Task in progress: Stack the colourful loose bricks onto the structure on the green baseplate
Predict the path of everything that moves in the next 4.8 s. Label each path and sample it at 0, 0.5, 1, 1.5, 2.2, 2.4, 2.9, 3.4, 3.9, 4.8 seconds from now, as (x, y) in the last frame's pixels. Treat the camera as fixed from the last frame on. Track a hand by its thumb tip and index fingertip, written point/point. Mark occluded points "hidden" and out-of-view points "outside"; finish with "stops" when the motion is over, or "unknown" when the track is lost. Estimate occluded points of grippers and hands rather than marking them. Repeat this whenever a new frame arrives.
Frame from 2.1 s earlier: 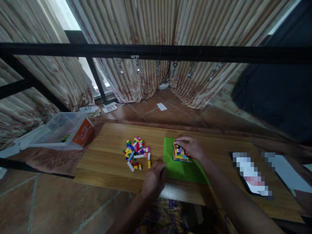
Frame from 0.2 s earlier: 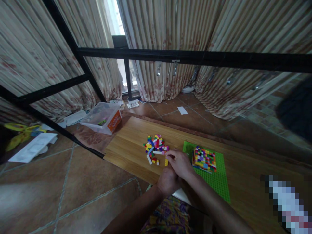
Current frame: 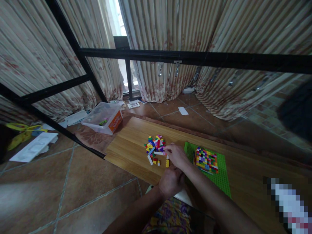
small purple brick: hidden hidden (166, 149) (165, 148) (174, 160) (178, 164) (187, 176) (211, 162) (205, 147) (200, 146)
left hand: (183, 176)/(187, 176) (183, 176)/(189, 175) (182, 176)/(190, 173) (182, 177)/(188, 175) (183, 169)/(184, 174) (185, 172)/(184, 177) (188, 175)/(184, 183) stops
right hand: (167, 151)/(162, 152) (169, 153)/(166, 155) (167, 154)/(166, 154) (167, 152)/(165, 152) (184, 173)/(179, 166) (186, 174)/(182, 168) (189, 179)/(188, 183) (210, 164)/(208, 165) (208, 148)/(205, 147) (202, 149)/(199, 148)

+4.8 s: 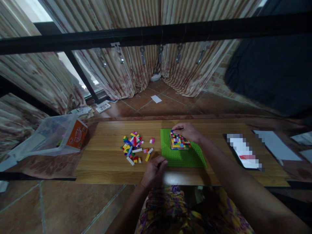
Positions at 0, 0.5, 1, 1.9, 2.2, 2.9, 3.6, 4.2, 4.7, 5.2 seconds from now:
small purple brick: (172, 131) (171, 131) (177, 144) (164, 159) (169, 155) (171, 132) stops
left hand: (167, 161)/(164, 169) (166, 162)/(164, 169) (165, 160)/(166, 162) (165, 161)/(164, 155) (165, 161)/(164, 155) (169, 146)/(167, 137) (174, 141)/(172, 132) stops
right hand: (173, 133)/(172, 132) (173, 133)/(171, 132) (180, 144)/(176, 144) (166, 161)/(163, 163) (171, 155)/(168, 156) (173, 133)/(172, 133) (173, 132)/(172, 133) (171, 130)/(171, 132) stops

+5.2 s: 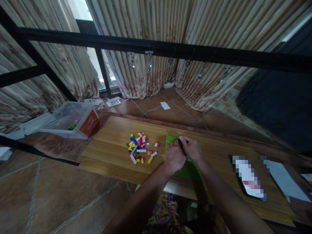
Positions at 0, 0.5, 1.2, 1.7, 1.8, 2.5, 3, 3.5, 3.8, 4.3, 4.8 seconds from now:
small yellow brick: (142, 161) (142, 161) (142, 161) (142, 161) (142, 161) (142, 161) (142, 161) (156, 176) (166, 172) (183, 167) (185, 143)
left hand: (180, 148)/(179, 142) (179, 147)/(180, 140) (173, 159)/(174, 149) (118, 154)/(118, 148) (118, 152)/(118, 145) (120, 150)/(122, 145) (120, 149)/(121, 145) (158, 180)/(158, 180) (165, 182)/(163, 185) (160, 168)/(158, 174) (158, 167)/(159, 169)
right hand: (180, 136)/(178, 142) (179, 136)/(178, 142) (183, 135)/(181, 142) (163, 153)/(158, 152) (161, 155)/(156, 154) (143, 162)/(141, 161) (144, 162)/(142, 163) (159, 179)/(154, 172) (163, 184)/(161, 183) (184, 170)/(181, 168) (187, 143)/(183, 143)

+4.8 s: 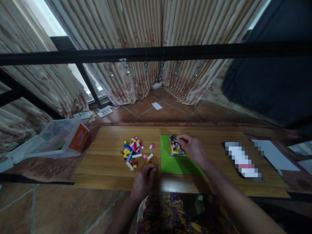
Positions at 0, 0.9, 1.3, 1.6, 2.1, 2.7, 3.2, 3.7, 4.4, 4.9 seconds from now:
small yellow brick: (177, 140) (174, 139) hidden hidden hidden hidden hidden hidden (173, 183) (174, 181)
left hand: (155, 169)/(156, 171) (155, 169)/(157, 170) (155, 170)/(156, 171) (156, 169)/(157, 171) (155, 169)/(156, 169) (156, 169)/(157, 170) (156, 170)/(157, 170) (159, 171)/(159, 170) (173, 181)/(172, 177) (172, 180)/(171, 176)
right hand: (179, 139)/(176, 140) (174, 139)/(174, 138) (173, 134)/(171, 137) (170, 135)/(169, 139) (170, 136)/(169, 139) (171, 139)/(168, 138) (171, 139)/(168, 139) (171, 162)/(165, 159) (172, 186)/(172, 188) (176, 183)/(174, 185)

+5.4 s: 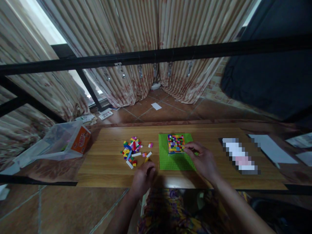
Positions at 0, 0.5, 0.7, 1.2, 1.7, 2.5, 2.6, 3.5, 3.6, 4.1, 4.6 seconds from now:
small yellow brick: (184, 148) (174, 136) (173, 136) (172, 136) (172, 136) hidden hidden hidden hidden hidden hidden
small white brick: (141, 147) (141, 147) (141, 147) (141, 147) (141, 147) (141, 147) (141, 147) (150, 152) (154, 153) (178, 138) (171, 137)
right hand: (186, 149)/(183, 149) (175, 134)/(173, 135) (173, 134)/(171, 136) (172, 135)/(170, 136) (172, 136)/(170, 137) (157, 142)/(155, 144) (149, 146)/(147, 148) (149, 153)/(150, 153) (154, 154)/(154, 154) (178, 139)/(177, 139) (173, 137)/(171, 138)

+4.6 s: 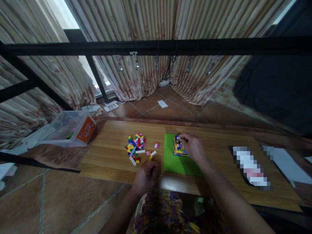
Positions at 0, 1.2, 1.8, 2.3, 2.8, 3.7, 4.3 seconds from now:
long white brick: (133, 161) (133, 161) (133, 161) (133, 161) (133, 161) (141, 163) (146, 165)
left hand: (157, 168)/(159, 170) (157, 169)/(159, 169) (157, 169)/(159, 170) (158, 177)/(161, 177) (158, 180)/(161, 181) (140, 165)/(140, 158) (139, 163)/(139, 155)
right hand: (181, 138)/(178, 139) (178, 135)/(177, 139) (184, 132)/(180, 135) (160, 151)/(156, 153) (143, 159)/(140, 160) (146, 148)/(143, 149) (142, 148)/(144, 148)

